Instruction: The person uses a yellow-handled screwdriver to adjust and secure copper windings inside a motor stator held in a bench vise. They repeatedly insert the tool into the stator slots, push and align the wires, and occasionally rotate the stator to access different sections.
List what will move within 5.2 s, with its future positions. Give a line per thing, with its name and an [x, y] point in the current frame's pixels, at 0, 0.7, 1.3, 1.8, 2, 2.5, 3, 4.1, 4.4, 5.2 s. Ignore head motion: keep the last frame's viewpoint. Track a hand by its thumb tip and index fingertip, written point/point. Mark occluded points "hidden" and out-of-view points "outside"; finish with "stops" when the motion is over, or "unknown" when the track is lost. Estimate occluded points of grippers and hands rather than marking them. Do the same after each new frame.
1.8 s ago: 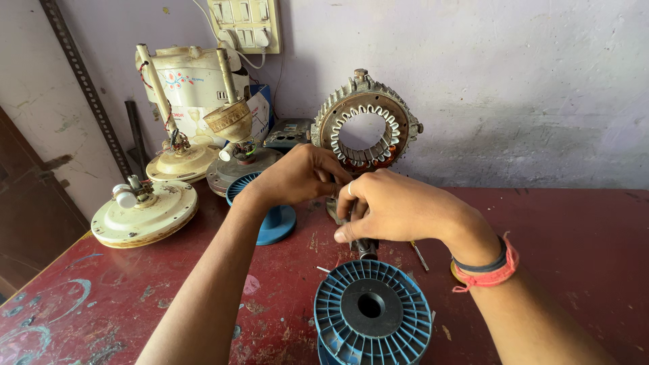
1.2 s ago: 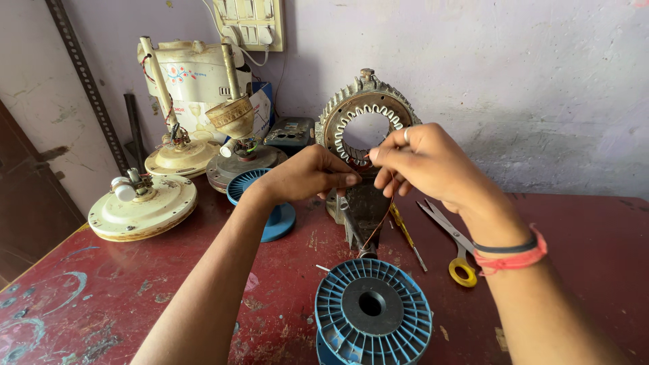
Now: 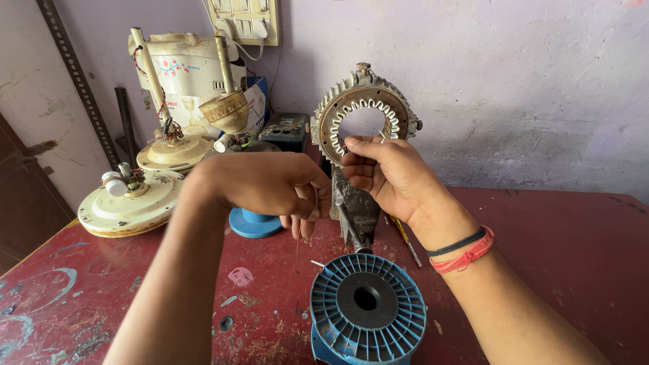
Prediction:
thin copper wire strand: [300, 233] [380, 234] [355, 231] [358, 229] [360, 233] [365, 244] [366, 245] [365, 237] [368, 236] [395, 223]
left hand: [309, 211]/[317, 216] [331, 143]/[286, 79] [357, 161]/[327, 124] [353, 166]/[333, 126] [350, 168]/[344, 136] [351, 167]/[346, 136] [347, 168]/[349, 143] stops
right hand: [356, 144]/[350, 147] [379, 143]/[377, 149] [376, 134]/[379, 132] [363, 126]/[367, 127] [358, 127]/[363, 128] [361, 141]/[354, 140] [353, 149]/[349, 139] [347, 149]/[352, 136] [350, 153]/[349, 133] [370, 150]/[366, 140]

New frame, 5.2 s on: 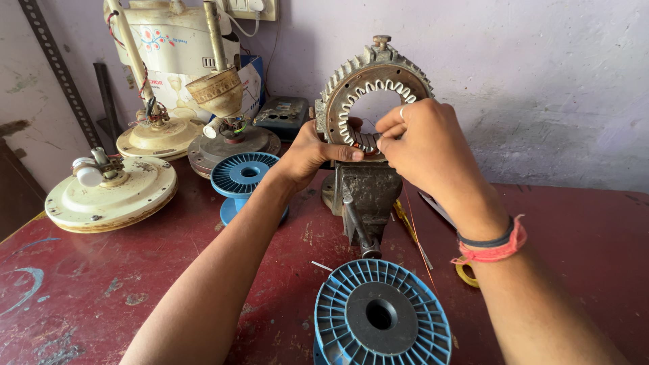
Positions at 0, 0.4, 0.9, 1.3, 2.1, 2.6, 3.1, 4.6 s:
thin copper wire strand: [413, 223] [415, 220] [419, 230] [431, 225] [432, 225] [435, 220] [417, 226] [417, 226]
left hand: [359, 157]/[358, 128] [341, 152]/[349, 129] [342, 155]/[350, 137] [348, 156]/[358, 142] [351, 156]/[361, 139] [357, 150]/[361, 142] [359, 153]/[359, 138] [369, 148]/[347, 119]
right hand: [386, 137]/[381, 126] [375, 140]/[371, 130] [377, 157]/[383, 152] [386, 149]/[388, 152] [386, 150]/[389, 152] [386, 156]/[388, 162] [393, 153]/[401, 162] [392, 200]/[407, 209]

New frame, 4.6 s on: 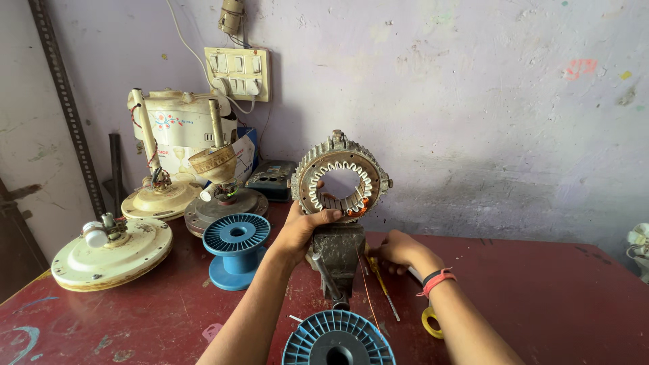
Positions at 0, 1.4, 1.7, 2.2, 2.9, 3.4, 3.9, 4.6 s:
yellow-handled screwdriver: [379, 278] [367, 152] [368, 152] [362, 155] [407, 216] [411, 214] [412, 229] [375, 286]
left hand: [336, 214]/[322, 186] [329, 216]/[327, 195] [328, 215]/[325, 194] [329, 217]/[330, 195] [327, 214]/[323, 195] [331, 214]/[320, 195] [328, 214]/[320, 195] [336, 216]/[330, 196]
right hand: [369, 254]/[384, 263] [349, 171]/[353, 171] [349, 169]/[354, 169] [343, 172]/[358, 176] [373, 211]/[376, 205] [377, 209]/[381, 201] [376, 222]/[382, 215] [353, 236]/[354, 233]

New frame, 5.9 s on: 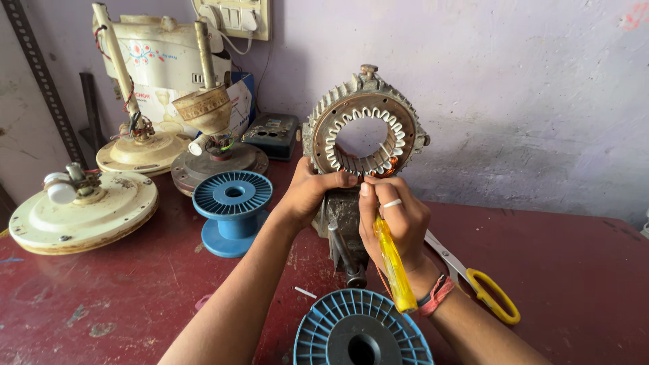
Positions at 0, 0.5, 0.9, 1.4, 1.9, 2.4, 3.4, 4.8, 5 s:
yellow-handled screwdriver: [388, 248] [390, 234] [401, 258] [490, 203] [417, 82] [442, 103] [447, 163] [436, 195] [431, 210]
right hand: [365, 185]/[367, 185] [369, 174]/[377, 190] [381, 186]/[387, 205] [418, 141]/[414, 147] [407, 140]/[396, 134] [394, 144]/[388, 144] [391, 172]/[382, 173] [373, 180]/[370, 177] [376, 184]/[374, 180]

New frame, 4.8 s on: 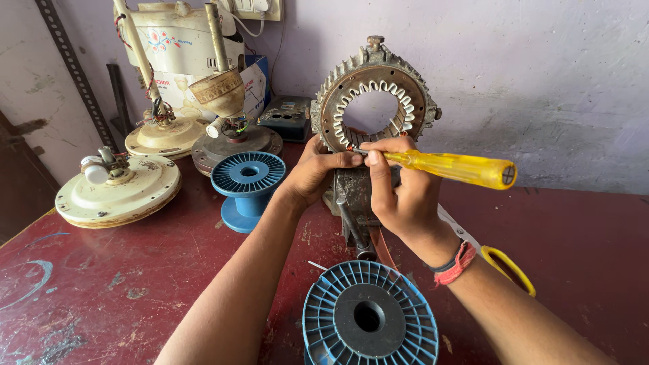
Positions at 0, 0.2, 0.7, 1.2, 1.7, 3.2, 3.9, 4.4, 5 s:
yellow-handled screwdriver: [438, 164] [435, 180] [441, 160] [463, 74] [449, 109] [425, 112] [480, 179] [471, 189] [477, 166]
left hand: [356, 159]/[360, 141] [355, 161]/[358, 137] [353, 144]/[359, 132] [355, 150]/[358, 135] [354, 152]/[358, 137] [359, 155]/[359, 140] stops
right hand: [375, 152]/[372, 149] [379, 156]/[377, 152] [385, 152]/[379, 148] [394, 115]/[404, 114] [380, 130]/[388, 132] [373, 138]/[377, 139] [403, 159]/[409, 150] [398, 166]/[406, 157] [404, 156]/[409, 150]

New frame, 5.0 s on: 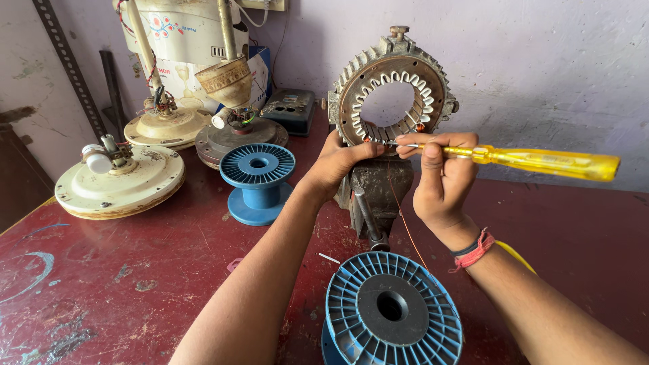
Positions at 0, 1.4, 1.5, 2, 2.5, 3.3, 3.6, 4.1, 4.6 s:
yellow-handled screwdriver: [504, 157] [436, 212] [423, 216] [424, 213] [462, 214] [480, 186] [456, 204] [434, 215] [401, 212]
left hand: [380, 148]/[380, 132] [377, 146]/[378, 137] [377, 146]/[378, 138] [380, 148]/[382, 137] [374, 149]/[375, 135] [376, 147]/[375, 131] [368, 146]/[366, 115] stops
right hand: [431, 146]/[433, 142] [397, 160]/[400, 157] [392, 161]/[395, 157] [390, 160]/[401, 160] [411, 161]/[416, 160] [419, 149]/[421, 151] [407, 153]/[412, 151] [390, 162]/[395, 154] [378, 155]/[379, 147]

